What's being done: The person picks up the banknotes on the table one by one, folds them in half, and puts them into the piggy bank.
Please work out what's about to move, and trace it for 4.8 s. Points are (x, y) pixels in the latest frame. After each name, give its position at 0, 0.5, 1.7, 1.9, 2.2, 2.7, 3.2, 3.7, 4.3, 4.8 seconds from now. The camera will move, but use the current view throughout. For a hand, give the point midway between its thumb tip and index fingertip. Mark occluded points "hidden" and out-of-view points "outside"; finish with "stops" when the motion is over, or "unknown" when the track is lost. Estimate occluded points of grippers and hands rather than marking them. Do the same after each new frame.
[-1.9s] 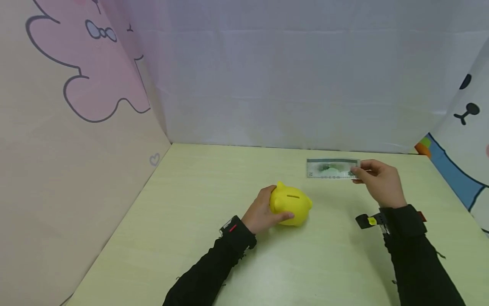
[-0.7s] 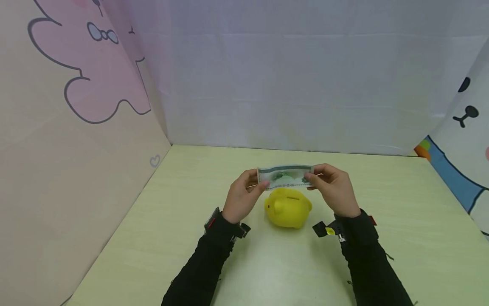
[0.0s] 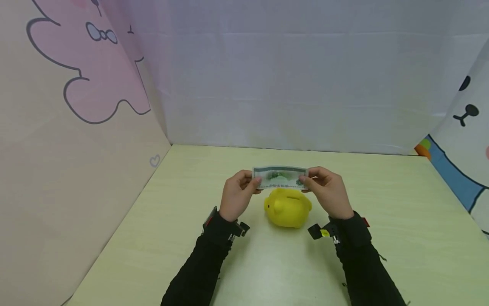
left hand: (260, 179) (257, 178) (259, 175) (260, 175) (265, 177) (273, 179) (276, 183) (277, 186) stops
right hand: (301, 178) (300, 179) (302, 177) (302, 178) (300, 178) (298, 179) (294, 181) (292, 182) (294, 180) (290, 183)

